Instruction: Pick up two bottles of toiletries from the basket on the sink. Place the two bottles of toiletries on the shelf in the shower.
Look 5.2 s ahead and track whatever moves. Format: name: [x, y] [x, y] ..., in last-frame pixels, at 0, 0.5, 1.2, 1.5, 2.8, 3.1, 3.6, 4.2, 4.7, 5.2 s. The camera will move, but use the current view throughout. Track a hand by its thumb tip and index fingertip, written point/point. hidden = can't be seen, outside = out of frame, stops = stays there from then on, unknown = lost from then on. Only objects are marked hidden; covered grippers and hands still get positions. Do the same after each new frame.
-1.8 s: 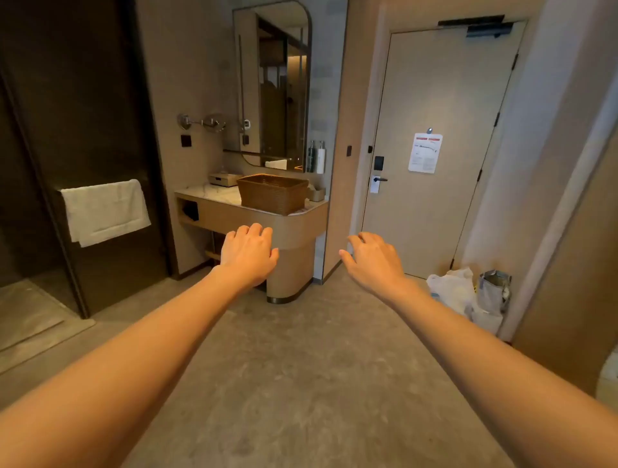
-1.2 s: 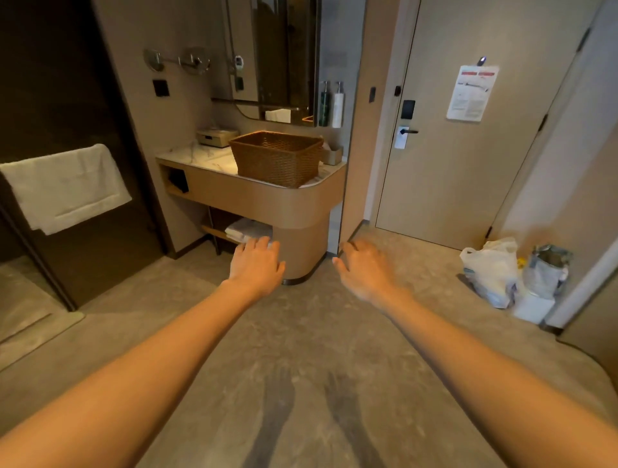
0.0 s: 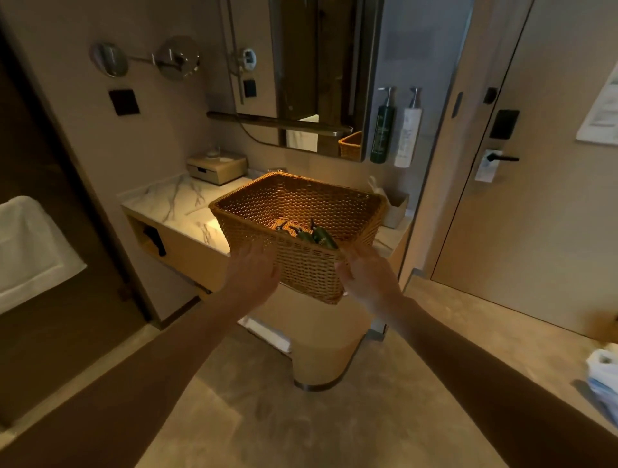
dark green body cleanser pump bottle: [284, 233] [284, 233] [292, 263] [281, 246] [192, 201] [63, 339] outside outside outside outside
dark green shampoo pump bottle: [324, 238] [324, 238] [324, 238] [330, 237] [258, 158] [152, 241] outside outside outside outside
left hand: [278, 261]/[276, 246] [285, 201]/[277, 193] [298, 243]/[287, 242] [293, 231]/[286, 227] [206, 197]/[178, 168] [81, 309]/[20, 295] outside outside outside outside
right hand: [338, 261]/[338, 246] [315, 199]/[318, 192] [316, 226]/[321, 219] [321, 240]/[330, 237] [238, 179]/[234, 153] [147, 266]/[136, 235] outside outside outside outside

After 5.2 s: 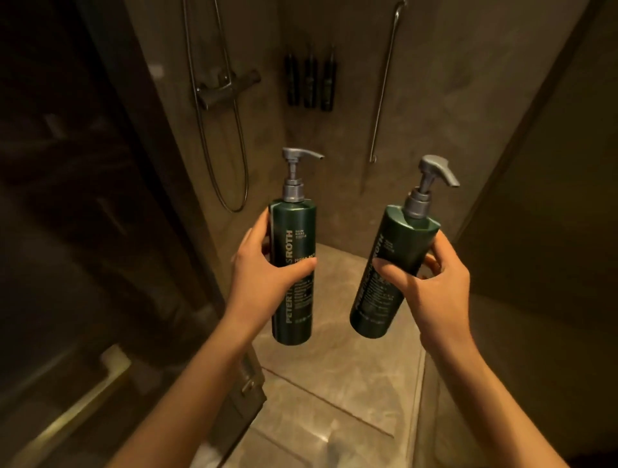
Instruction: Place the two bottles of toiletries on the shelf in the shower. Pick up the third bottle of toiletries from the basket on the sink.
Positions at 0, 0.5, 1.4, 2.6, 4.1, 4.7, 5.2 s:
dark green body cleanser pump bottle: [293, 264] [309, 145] [228, 44] [76, 2] outside hidden hidden
dark green shampoo pump bottle: [394, 263] [362, 141] [253, 46] outside outside hidden hidden
left hand: [316, 260]/[280, 202] [322, 145]/[296, 113] [236, 44]/[198, 19] [95, 26]/outside [119, 57]/[78, 29] [282, 197]/[272, 204] [359, 264]/[365, 282]
right hand: [374, 265]/[401, 221] [349, 141]/[363, 115] [247, 48]/[244, 21] outside [125, 31]/[104, 15] [258, 170]/[244, 173] [328, 250]/[313, 263]

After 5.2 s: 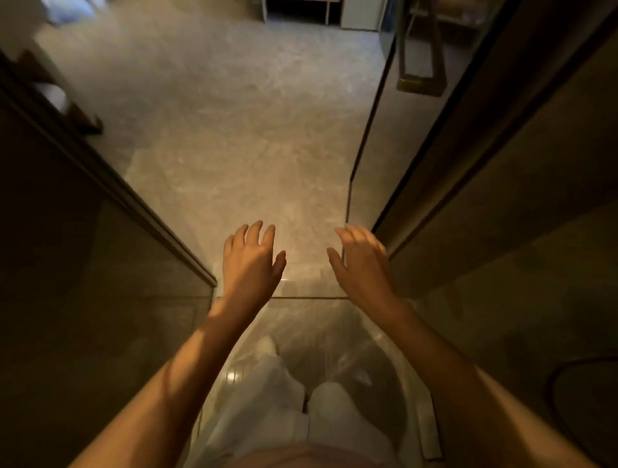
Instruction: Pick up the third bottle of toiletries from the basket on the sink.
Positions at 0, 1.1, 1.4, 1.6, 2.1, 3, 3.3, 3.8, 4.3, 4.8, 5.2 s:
left hand: [282, 254]/[268, 227] [188, 18]/[176, 12] outside outside outside outside outside outside outside outside outside
right hand: [329, 247]/[338, 227] [223, 16]/[226, 9] outside outside outside outside outside outside outside outside outside

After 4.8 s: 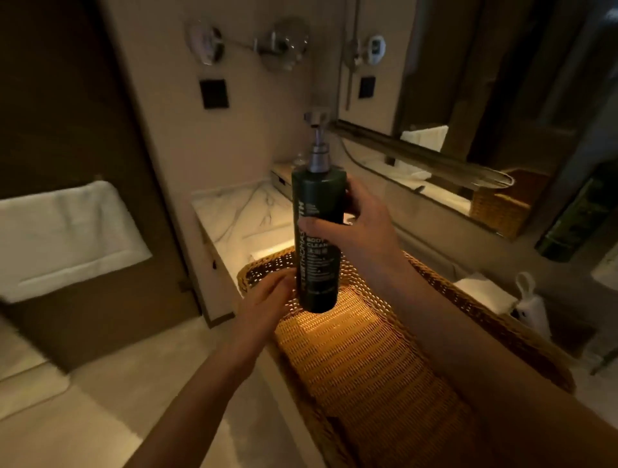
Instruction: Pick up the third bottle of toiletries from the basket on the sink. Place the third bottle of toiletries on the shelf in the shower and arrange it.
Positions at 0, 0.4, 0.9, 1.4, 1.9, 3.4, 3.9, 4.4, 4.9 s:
dark green body cleanser pump bottle: [318, 230] [45, 382] outside outside outside outside outside outside outside
left hand: [287, 271]/[300, 266] [27, 457]/[90, 419] outside outside outside outside outside outside outside
right hand: [300, 221]/[316, 180] [8, 347]/[48, 253] outside outside outside outside outside outside outside

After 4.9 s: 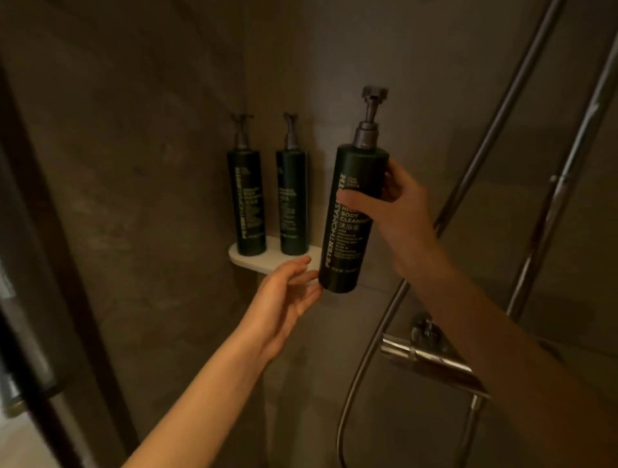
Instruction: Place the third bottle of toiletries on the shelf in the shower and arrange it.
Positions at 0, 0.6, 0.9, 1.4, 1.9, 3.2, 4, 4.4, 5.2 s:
dark green body cleanser pump bottle: [351, 209] [334, 203] stops
left hand: [306, 264]/[312, 257] [342, 254]/[320, 225] [338, 249]/[319, 225] [277, 241]/[255, 214] [264, 210]/[228, 175] [266, 203]/[246, 176] [263, 207]/[239, 179] [262, 209]/[238, 180] [290, 215]/[266, 181]
right hand: [342, 198]/[361, 158] [320, 187]/[342, 156] [324, 188]/[346, 161] [289, 231]/[298, 195] [260, 206]/[279, 163] [267, 202]/[303, 175] [269, 201]/[300, 179] [269, 200]/[301, 179] [315, 207]/[352, 181]

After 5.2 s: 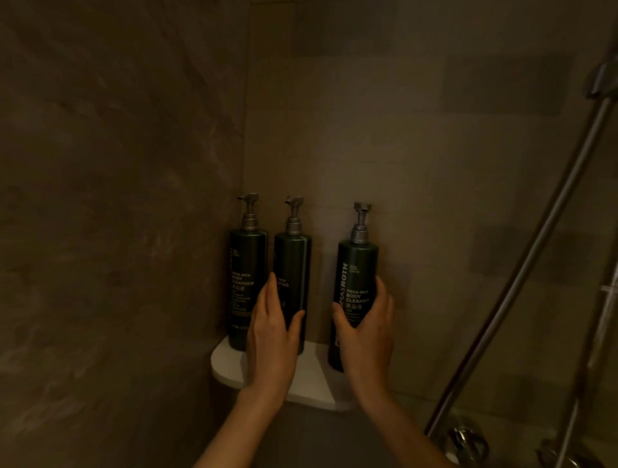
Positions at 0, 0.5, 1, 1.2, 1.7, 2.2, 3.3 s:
dark green body cleanser pump bottle: [353, 299] [342, 298] [341, 298] [341, 297] [341, 297] [347, 298] [351, 299]
right hand: [335, 303]/[375, 273] [321, 301]/[359, 271] [321, 301]/[358, 270] [319, 305]/[359, 273] [320, 311]/[356, 278] [327, 313]/[362, 279] [330, 314]/[367, 281]

